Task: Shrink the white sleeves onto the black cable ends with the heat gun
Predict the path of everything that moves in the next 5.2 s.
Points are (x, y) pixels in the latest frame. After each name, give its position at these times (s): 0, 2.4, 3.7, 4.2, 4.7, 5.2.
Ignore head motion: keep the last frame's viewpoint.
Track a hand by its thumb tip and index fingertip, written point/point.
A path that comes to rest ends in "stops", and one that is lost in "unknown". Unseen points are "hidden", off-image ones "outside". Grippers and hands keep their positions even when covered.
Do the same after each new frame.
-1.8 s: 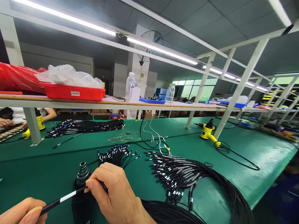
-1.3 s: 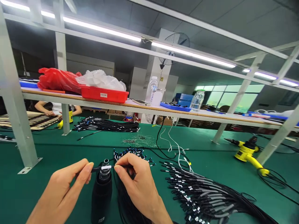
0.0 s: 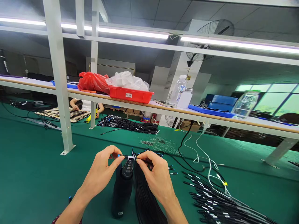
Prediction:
black cable with white sleeve: hidden hidden (125, 215) (133, 169) (131, 159) (131, 157)
left hand: (123, 154)/(121, 159) outside/(109, 220) unknown

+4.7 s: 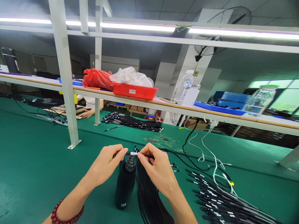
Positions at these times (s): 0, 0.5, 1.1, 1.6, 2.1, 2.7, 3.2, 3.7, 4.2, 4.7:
left hand: (128, 147)/(119, 161) (129, 147)/(121, 159) (129, 149)/(124, 157) stops

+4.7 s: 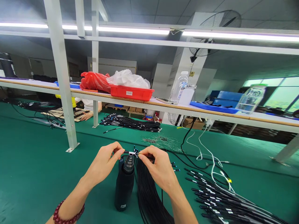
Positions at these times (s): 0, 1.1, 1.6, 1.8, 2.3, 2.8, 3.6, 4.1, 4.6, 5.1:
black cable with white sleeve: hidden hidden hidden hidden hidden hidden hidden hidden (121, 203) (130, 169)
left hand: (125, 148)/(121, 157) (124, 148)/(121, 155) (123, 145)/(115, 161) (121, 145)/(114, 161) (122, 146)/(116, 160) (122, 148)/(120, 155) unknown
right hand: (141, 154)/(138, 158) (139, 153)/(137, 158) (140, 152)/(139, 164) (139, 155)/(142, 165) (139, 153)/(140, 165) (138, 154)/(139, 161) (165, 186)/(165, 182) (160, 179)/(157, 176) outside/(115, 198) (143, 167)/(144, 178)

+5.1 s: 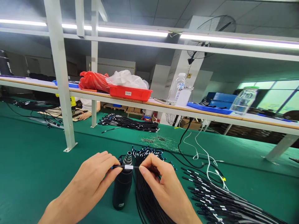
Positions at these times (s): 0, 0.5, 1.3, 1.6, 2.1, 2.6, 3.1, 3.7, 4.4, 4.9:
black cable with white sleeve: (128, 167) (131, 153) (130, 151) (130, 150) (131, 150) (130, 151) (130, 151) (130, 151) (128, 153) (127, 156)
left hand: (119, 168)/(118, 172) (124, 148)/(116, 160) (124, 148)/(121, 154) (123, 145)/(119, 155) (124, 147)/(120, 155) (123, 145)/(115, 158) (124, 147)/(120, 155) (124, 145)/(118, 155) (119, 143)/(114, 158) (118, 146)/(111, 161)
right hand: (142, 164)/(143, 175) (138, 152)/(144, 159) (137, 151)/(141, 156) (140, 150)/(137, 157) (140, 152)/(137, 155) (140, 152)/(137, 156) (140, 152)/(137, 156) (139, 152)/(139, 160) (137, 153)/(136, 166) (137, 157)/(136, 166)

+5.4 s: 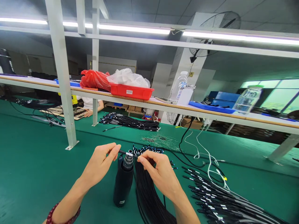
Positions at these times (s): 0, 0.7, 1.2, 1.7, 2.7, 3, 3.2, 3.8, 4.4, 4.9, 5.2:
left hand: (121, 144)/(113, 160) (95, 205)/(95, 204) unknown
right hand: (140, 155)/(141, 167) (162, 167)/(162, 164) (161, 177)/(159, 177) (150, 195)/(144, 182) (136, 149)/(141, 156) (137, 150)/(140, 155) (137, 150)/(140, 155) (139, 151)/(136, 157) stops

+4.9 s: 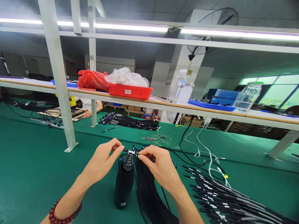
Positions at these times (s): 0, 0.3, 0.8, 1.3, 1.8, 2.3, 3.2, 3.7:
left hand: (124, 146)/(120, 154) (125, 145)/(119, 157) (123, 148)/(120, 155) (124, 147)/(121, 154) (124, 147)/(119, 159) (123, 149)/(122, 153) (123, 144)/(115, 159) (123, 143)/(117, 159)
right hand: (140, 154)/(138, 158) (140, 152)/(137, 158) (139, 153)/(138, 158) (139, 153)/(138, 158) (140, 155)/(137, 163) (139, 154)/(137, 157) (140, 155)/(138, 161) (140, 156)/(138, 165)

